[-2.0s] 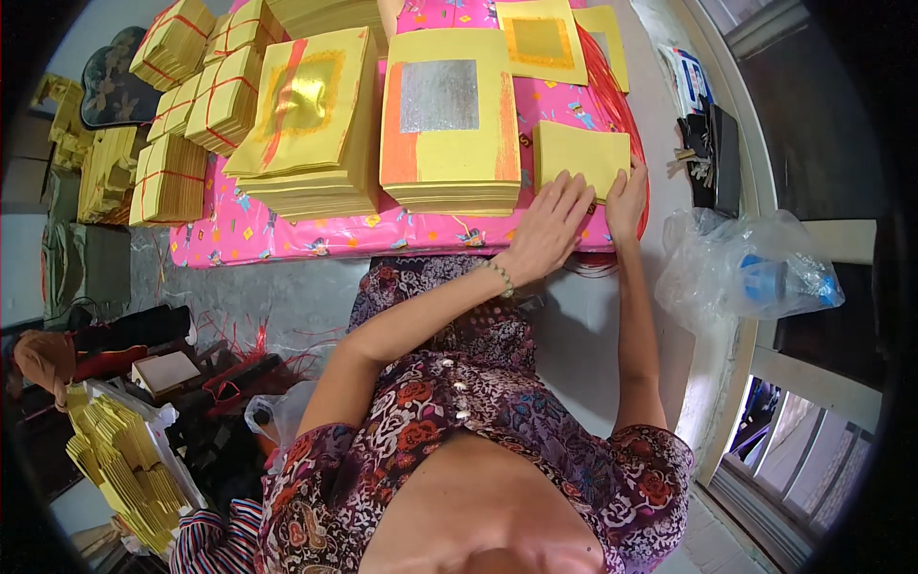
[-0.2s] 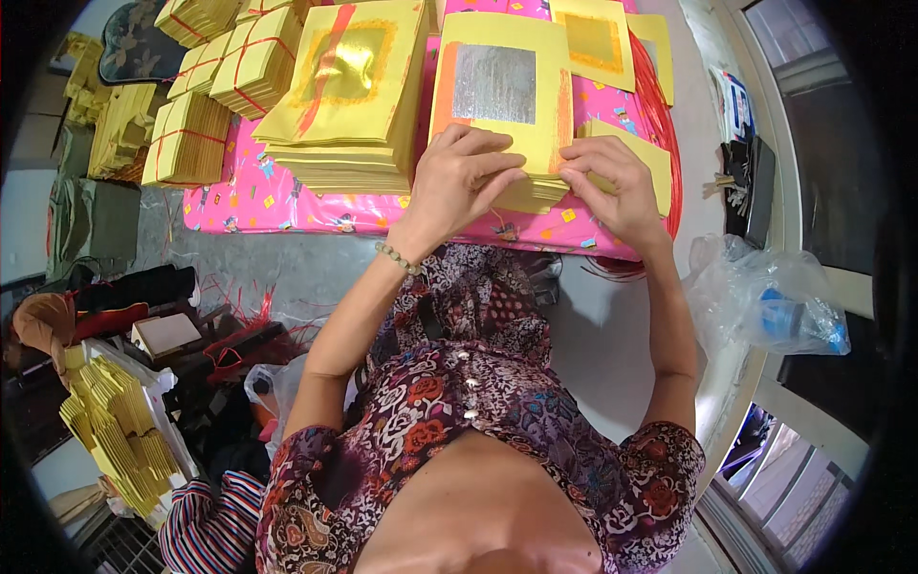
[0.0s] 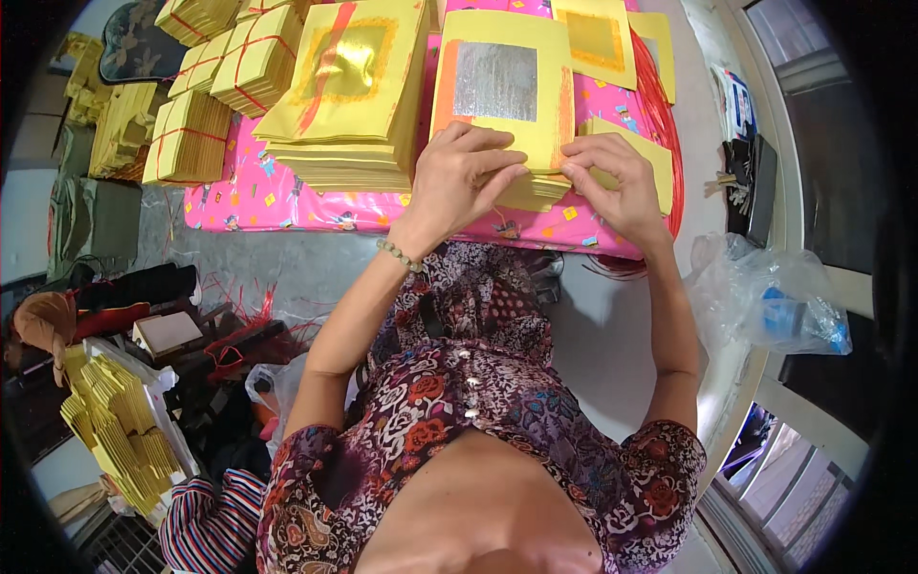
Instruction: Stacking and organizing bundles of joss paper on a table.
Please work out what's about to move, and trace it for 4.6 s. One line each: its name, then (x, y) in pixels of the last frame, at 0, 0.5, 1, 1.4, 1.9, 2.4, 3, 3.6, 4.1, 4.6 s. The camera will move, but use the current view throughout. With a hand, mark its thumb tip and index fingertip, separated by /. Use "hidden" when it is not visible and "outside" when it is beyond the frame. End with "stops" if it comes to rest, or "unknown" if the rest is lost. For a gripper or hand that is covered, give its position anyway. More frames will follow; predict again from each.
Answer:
yellow joss paper sheaf with silver foil: (503, 92) (505, 89) (506, 70) (516, 50) (514, 58) (512, 59) (493, 59) (498, 60) (499, 52) (503, 51)
left hand: (514, 170)/(519, 155) (519, 167)/(519, 146) (523, 137)/(529, 112) (552, 108)/(541, 45) (553, 105)/(537, 49) (551, 104)/(538, 46) (541, 105)/(534, 51) (542, 105)/(535, 57) (527, 95)/(533, 58) (529, 97)/(535, 54)
right hand: (570, 167)/(573, 163) (573, 159)/(573, 157) (558, 129)/(568, 113) (551, 23)/(558, 22) (521, 12)/(518, 4) (507, 17)/(502, 15) (497, 20)/(485, 17) (501, 22)/(493, 19) (544, 110)/(543, 61) (538, 134)/(548, 72)

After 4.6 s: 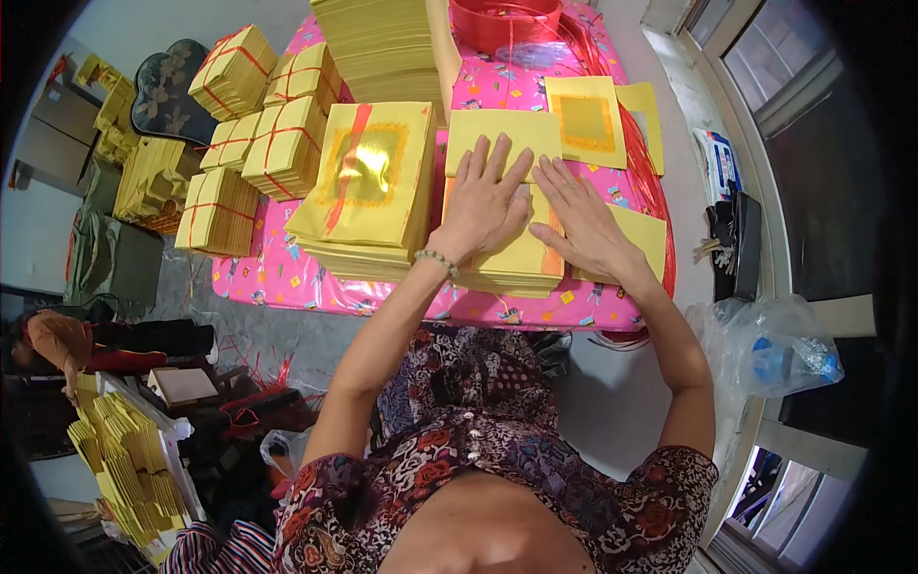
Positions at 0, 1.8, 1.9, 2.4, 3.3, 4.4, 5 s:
yellow joss paper sheaf with silver foil: (503, 143) (547, 129) (557, 132) (629, 232) (616, 242) (623, 246) (623, 246)
yellow joss paper sheaf with silver foil: (516, 247) (516, 247) (516, 247) (516, 247) (516, 247) (493, 211) (494, 211)
left hand: (525, 194)/(529, 151) (500, 144)/(467, 109) (510, 151)/(480, 112) (608, 251)/(599, 222) (601, 270)/(577, 223) (511, 269)/(512, 248) (511, 263)/(513, 249)
right hand: (534, 229)/(541, 169) (581, 166)/(587, 143) (600, 166)/(611, 144) (659, 246)/(662, 233) (649, 258)/(662, 243) (559, 271)/(563, 253) (560, 260)/(565, 253)

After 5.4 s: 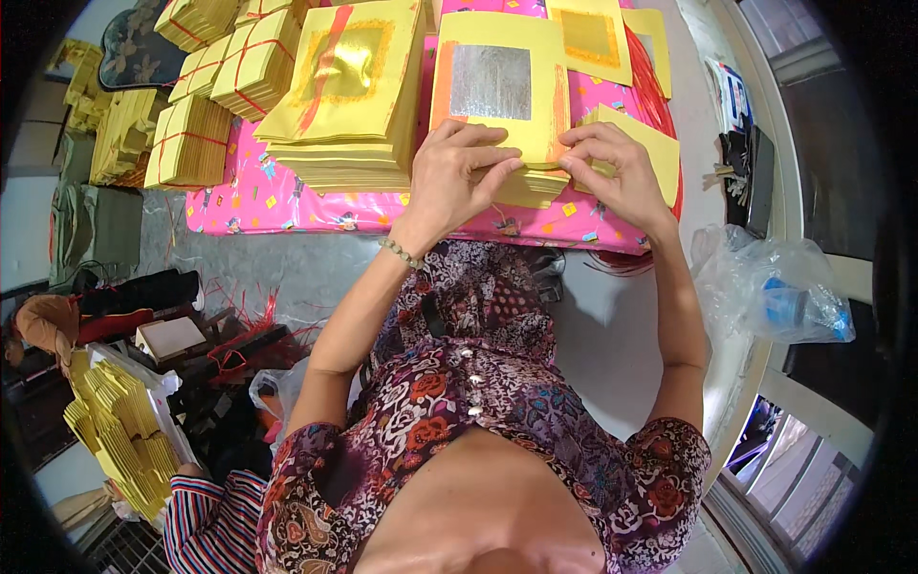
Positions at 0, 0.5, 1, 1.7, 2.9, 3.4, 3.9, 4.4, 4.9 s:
yellow joss paper sheaf with silver foil: (499, 90) (496, 70) (494, 27) (498, 24) (513, 32) (512, 32) (522, 23) (527, 19) (517, 23)
left hand: (512, 165)/(514, 150) (516, 150)/(509, 136) (532, 126)/(533, 66) (541, 106)/(528, 43) (532, 101)/(527, 51) (531, 101)/(527, 52) (530, 101)/(526, 54) (524, 102)/(527, 58) (520, 115)/(516, 62)
right hand: (567, 163)/(571, 159) (551, 158)/(556, 133) (552, 34)/(552, 28) (520, 12)/(520, 6) (494, 21)/(488, 16) (494, 22)/(490, 16) (512, 28)/(508, 12) (515, 130)/(541, 63) (521, 134)/(542, 66)

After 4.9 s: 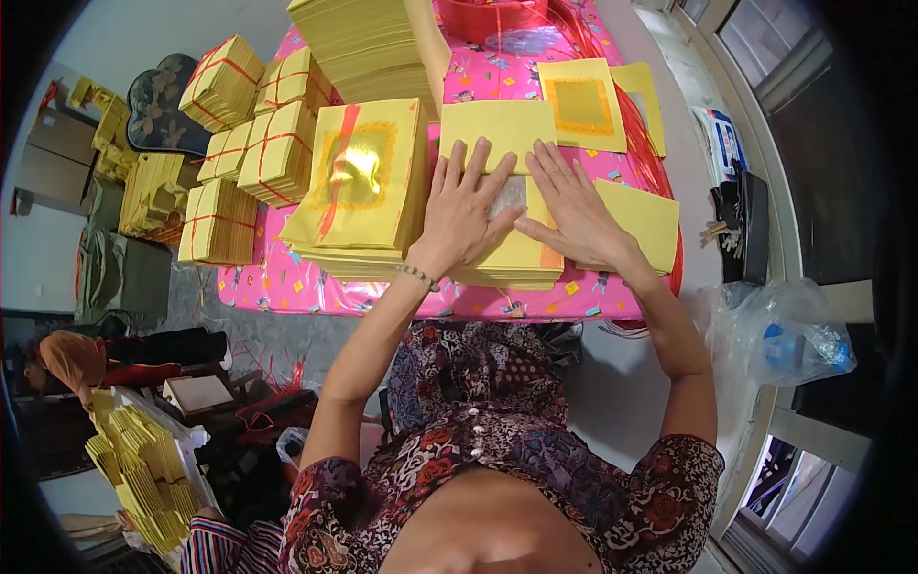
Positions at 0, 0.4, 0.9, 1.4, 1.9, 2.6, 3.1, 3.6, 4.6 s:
yellow joss paper sheaf with silver foil: (498, 136) (494, 138) (492, 138) (494, 135) (498, 123) (641, 211) (623, 226) (623, 230) (618, 232)
left hand: (518, 206)/(511, 154) (518, 206)/(510, 156) (508, 204)/(488, 154) (493, 181)/(467, 136) (474, 119)/(416, 104) (619, 222)/(604, 185) (599, 236)/(582, 202) (598, 243)/(588, 201) (545, 275)/(556, 254)
right hand: (519, 225)/(535, 154) (519, 224)/(524, 160) (526, 214)/(523, 161) (526, 166)/(520, 141) (530, 151)/(534, 140) (663, 214)/(674, 193) (646, 231)/(662, 208) (647, 235)/(666, 214) (577, 254)/(576, 226)

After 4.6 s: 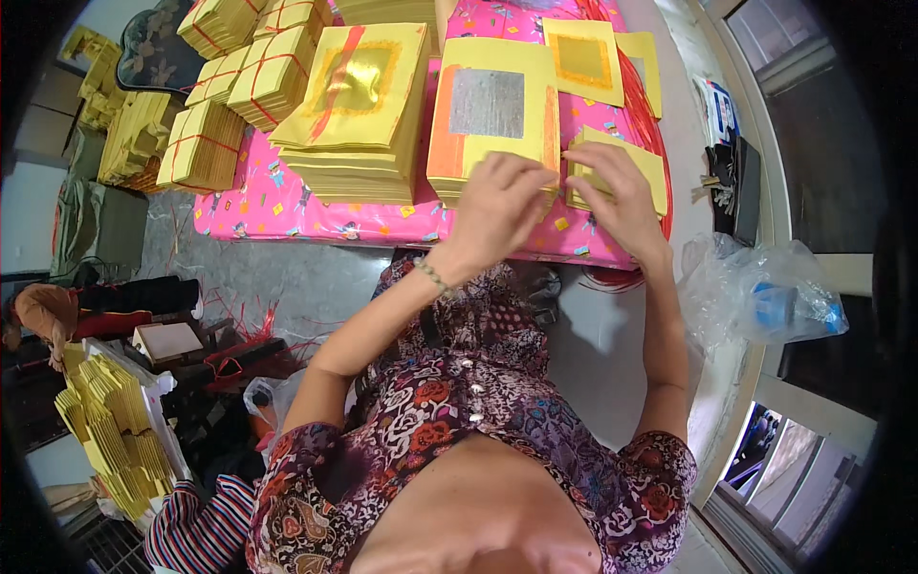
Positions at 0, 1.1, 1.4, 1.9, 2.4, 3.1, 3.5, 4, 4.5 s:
yellow joss paper sheaf with silver foil: (495, 109) (489, 111) (488, 110) (491, 108) (486, 81) (494, 55) (497, 56) (500, 59) (505, 61)
left hand: (539, 200)/(553, 178) (510, 184)/(514, 163) (512, 176)/(514, 160) (511, 167)/(506, 161) (509, 156)/(520, 125) (536, 123)/(525, 64) (535, 118)/(526, 63) (536, 120)/(524, 66) (536, 125)/(526, 73)
right hand: (573, 183)/(574, 156) (560, 194)/(560, 173) (562, 184)/(563, 167) (564, 178)/(564, 163) (552, 145)/(549, 130) (536, 50)/(540, 51) (515, 39)/(514, 33) (500, 47)/(496, 43) (495, 50)/(490, 46)

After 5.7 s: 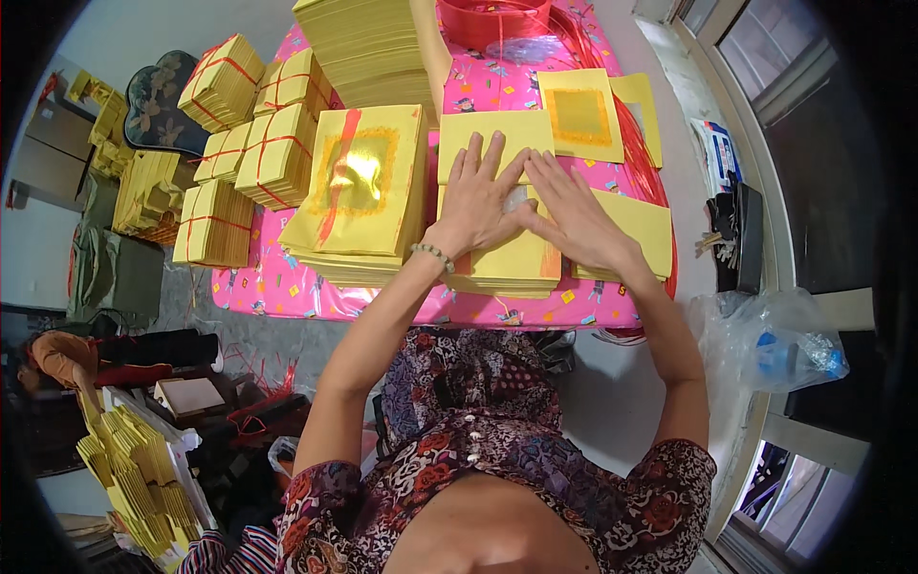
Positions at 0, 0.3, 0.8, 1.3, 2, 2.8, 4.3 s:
yellow joss paper sheaf with silver foil: (496, 145) (499, 147) (500, 147) (497, 143) (520, 123) (621, 221) (610, 242)
right hand: (522, 218)/(532, 159) (522, 232)/(531, 166) (527, 227)/(529, 170) (528, 180)/(528, 159) (564, 157)/(578, 126) (651, 232)/(661, 216) (603, 221)/(597, 201)

